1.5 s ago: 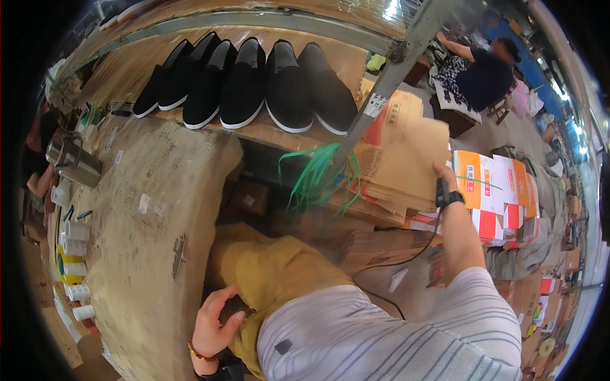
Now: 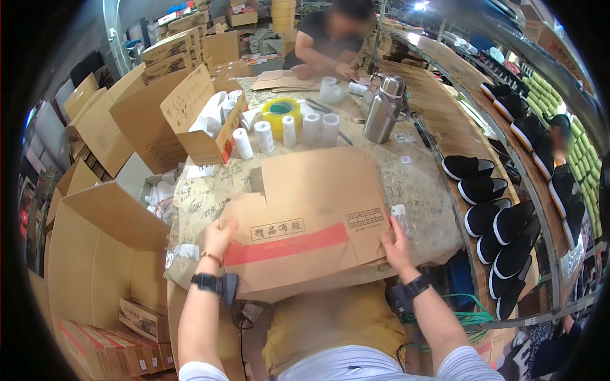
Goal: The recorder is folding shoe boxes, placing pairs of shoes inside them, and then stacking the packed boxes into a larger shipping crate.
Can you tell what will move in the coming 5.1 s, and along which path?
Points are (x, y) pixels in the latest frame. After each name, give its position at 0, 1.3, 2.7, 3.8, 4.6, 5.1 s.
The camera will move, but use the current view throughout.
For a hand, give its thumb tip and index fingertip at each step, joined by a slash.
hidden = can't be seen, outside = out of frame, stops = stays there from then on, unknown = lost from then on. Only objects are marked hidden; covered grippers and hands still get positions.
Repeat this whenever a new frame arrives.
brown shoe box with red stripe: (305, 224) (364, 189) (333, 207) (317, 191) (317, 193) (323, 203)
black cloth shoe with white sole edge: (513, 221) (513, 221) (513, 221) (383, 180) (308, 220) hidden
black cloth shoe with white sole edge: (516, 253) (516, 253) (516, 253) (452, 219) (318, 195) hidden
left hand: (236, 222)/(229, 218) (259, 242)/(256, 202) (282, 201)/(276, 172) (346, 217)/(342, 173) (253, 195)/(250, 169) (248, 204)/(236, 184)
right hand: (383, 234)/(392, 216) (448, 217)/(440, 203) (413, 193)/(419, 174) (442, 218)/(426, 208) (340, 218)/(337, 211) (394, 175)/(397, 158)

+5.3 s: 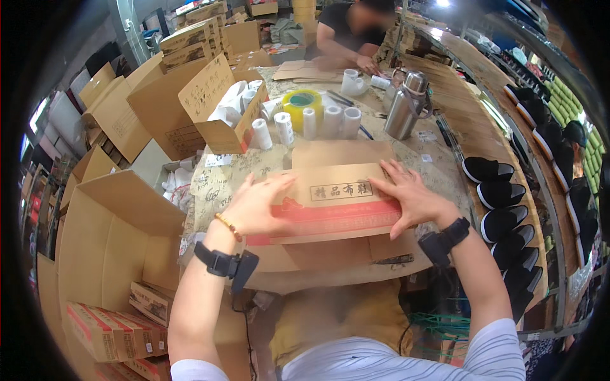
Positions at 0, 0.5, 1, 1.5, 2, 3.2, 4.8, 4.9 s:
brown shoe box with red stripe: (334, 203) (322, 205) (237, 231) (157, 247) (173, 237) stops
brown shoe box with red stripe: (329, 252) (329, 252) (329, 252) (286, 211) (304, 205) (330, 172) (350, 197) (346, 196)
left hand: (284, 222)/(287, 180) (313, 238)/(311, 188) (188, 296)/(142, 233) (173, 246)/(144, 226) (210, 232)/(195, 206) (242, 156)/(258, 152) (315, 205)/(311, 176) (310, 201)/(313, 174)
right hand: (388, 215)/(379, 169) (381, 218)/(379, 182) (379, 197)/(367, 180) (333, 218)/(331, 205) (343, 213)/(343, 202) (404, 214)/(414, 170) (506, 223)/(508, 225) (508, 225)/(506, 227)

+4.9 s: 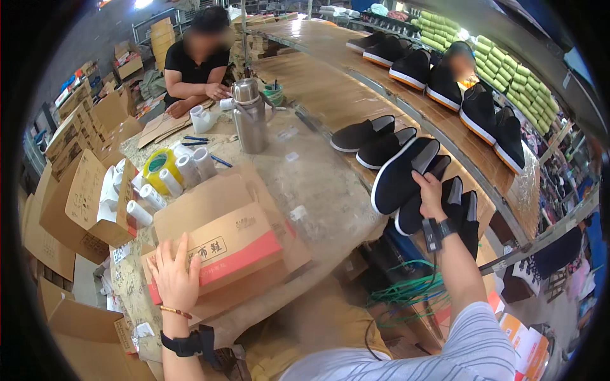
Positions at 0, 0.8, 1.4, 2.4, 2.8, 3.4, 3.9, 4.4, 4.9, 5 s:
brown shoe box with red stripe: (217, 240) (169, 250) (196, 235) (202, 252) (224, 250) hidden hidden hidden hidden hidden
brown shoe box with red stripe: (262, 278) (262, 278) (262, 278) (262, 278) (262, 278) (216, 236) (221, 237) (220, 244) (218, 248) (224, 247)
black cloth shoe with white sole edge: (402, 175) (249, 194) (214, 257) hidden hidden hidden hidden hidden hidden hidden
black cloth shoe with white sole edge: (419, 200) (330, 221) (199, 236) hidden hidden hidden hidden hidden hidden hidden
left hand: (191, 260)/(181, 235) (215, 265)/(197, 234) (152, 263)/(139, 248) (216, 278)/(190, 235) (206, 291)/(169, 272) unknown
right hand: (410, 176)/(410, 177) (334, 223)/(313, 209) (268, 173)/(268, 164) (266, 238)/(233, 210) (303, 219)/(298, 200) (206, 242)/(200, 238) (210, 248)/(210, 249) (206, 258)/(206, 260) (283, 242)/(285, 225) (291, 260)/(295, 237)

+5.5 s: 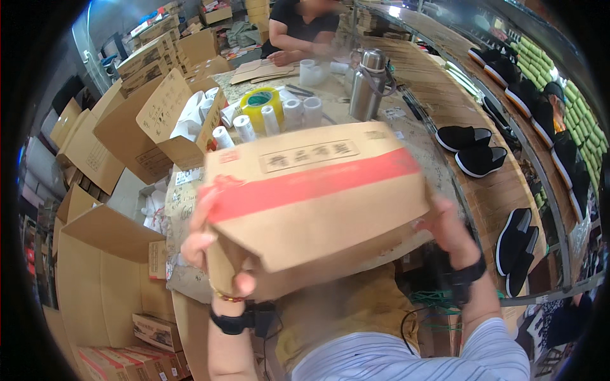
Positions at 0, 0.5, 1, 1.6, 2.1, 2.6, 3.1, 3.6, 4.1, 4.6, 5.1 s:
brown shoe box with red stripe: (315, 200) (304, 177) (303, 188) (321, 193) (301, 176) (270, 189) (270, 189) (282, 181) (296, 177) (285, 206) (295, 204)
black cloth shoe with white sole edge: (512, 240) (512, 240) (512, 240) (512, 240) (484, 207) (369, 183) (305, 216) (297, 223) (297, 223) hidden hidden
black cloth shoe with white sole edge: (521, 263) (521, 263) (521, 263) (521, 263) (504, 194) (444, 188) (303, 159) (288, 194) (288, 194) hidden hidden
left hand: (249, 290)/(220, 232) (253, 175)/(225, 149) (256, 200)/(244, 173) (284, 205)/(279, 176) (272, 216)/(283, 202) (330, 220)/(323, 184) (296, 223)/(311, 213) (254, 199)/(218, 173) (250, 182)/(234, 174) (287, 238)/(285, 183) (289, 246)/(285, 184)
right hand: (411, 208)/(408, 176) (319, 172)/(316, 166) (357, 177)/(351, 140) (490, 202)/(493, 198) (504, 200)/(494, 198) (434, 213)/(420, 203) (339, 168)/(342, 156) (347, 172)/(352, 149) (377, 157)/(381, 135) (360, 203)/(329, 165) (347, 202)/(332, 173)

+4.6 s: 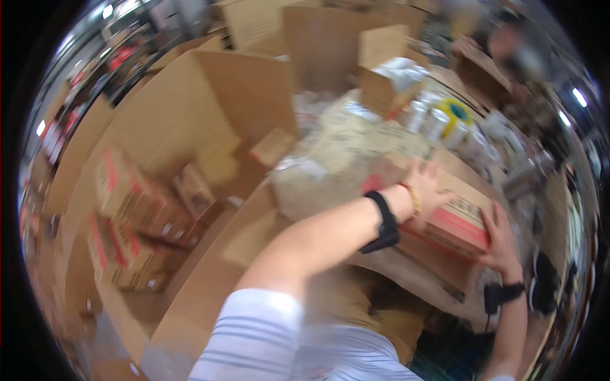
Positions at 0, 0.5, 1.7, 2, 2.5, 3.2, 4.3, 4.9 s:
brown shoe box with red stripe: (448, 210) (468, 217) (398, 228) (181, 166) (87, 179) (106, 170) stops
brown shoe box with red stripe: (434, 257) (434, 257) (434, 257) (434, 257) (424, 205) (437, 205) (461, 209) (481, 195)
left hand: (419, 231)/(452, 193) (420, 238)/(457, 195) (340, 226)/(326, 178) (176, 220)/(186, 203) (79, 188)/(95, 178) (240, 154)/(223, 144) (400, 189)/(382, 151) (432, 139)/(433, 135)
right hand: (476, 254)/(484, 210) (476, 245)/(484, 217) (483, 270)/(485, 230) (464, 209)/(462, 186) (444, 224)/(446, 214) (448, 222)/(454, 211) (464, 284)/(484, 269) (490, 215)/(494, 205)

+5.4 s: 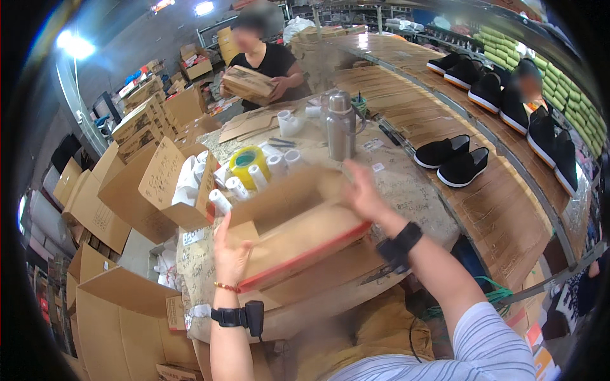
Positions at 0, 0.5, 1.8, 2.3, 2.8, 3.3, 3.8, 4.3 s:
brown shoe box with red stripe: (291, 229) (305, 238) (303, 238) (273, 226) (273, 226) (276, 226) (275, 223) (287, 235)
black cloth shoe with white sole edge: (441, 151) (441, 151) (392, 216) (399, 235) (299, 233) (260, 264) (260, 264) hidden
black cloth shoe with white sole edge: (463, 168) (463, 168) (421, 207) (445, 217) (396, 238) (271, 231) (274, 228) hidden
left hand: (250, 244)/(226, 217) (240, 252)/(221, 227) (288, 262)/(274, 236) (318, 270)/(311, 251) (272, 267)/(275, 254) (223, 254)/(219, 238) (249, 250)/(216, 235) (275, 281)/(261, 232)
right hand: (350, 181)/(354, 158) (345, 207)/(344, 183) (396, 218)/(405, 215) (434, 208)/(421, 207) (389, 236)/(376, 229) (305, 226)/(299, 224) (328, 200)/(329, 181) (330, 236)/(307, 208)

